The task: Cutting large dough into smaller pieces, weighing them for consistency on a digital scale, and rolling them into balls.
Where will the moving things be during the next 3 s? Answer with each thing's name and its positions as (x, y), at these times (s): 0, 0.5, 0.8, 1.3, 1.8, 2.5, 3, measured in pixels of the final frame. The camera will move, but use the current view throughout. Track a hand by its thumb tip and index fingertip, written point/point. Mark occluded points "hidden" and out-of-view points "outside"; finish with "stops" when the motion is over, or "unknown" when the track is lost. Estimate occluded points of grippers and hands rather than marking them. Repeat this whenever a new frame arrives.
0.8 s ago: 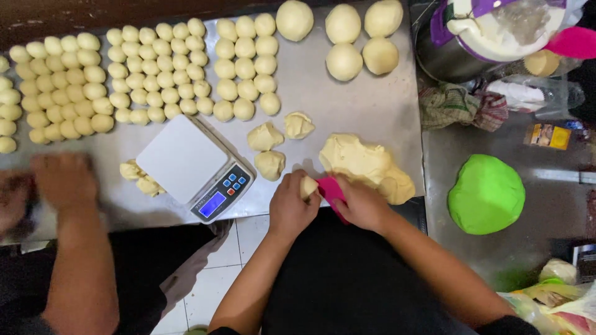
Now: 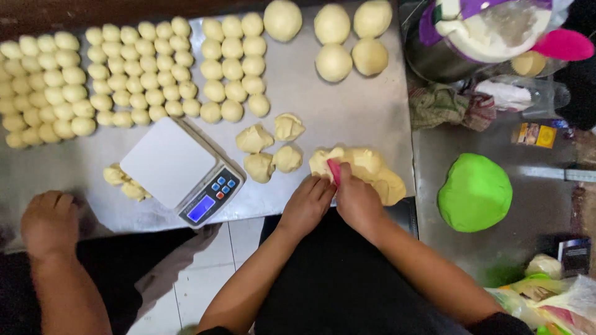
pink dough scraper: (334, 171) (337, 188) (309, 155) (326, 196) (329, 198) (359, 199) (348, 194)
small cut dough piece: hidden (315, 179) (309, 184) (274, 193) (171, 177) (174, 170) (257, 180)
left hand: (332, 194)/(333, 185) (312, 206)/(312, 195) (319, 201)/(304, 196) (277, 204)/(259, 187) (156, 184)/(147, 191) (192, 172)/(154, 166) (257, 194)/(253, 171)
right hand: (340, 187)/(344, 172) (342, 200)/(348, 182) (320, 172)/(319, 151) (331, 213)/(335, 190) (336, 214)/(340, 195) (364, 212)/(373, 197) (351, 207)/(362, 194)

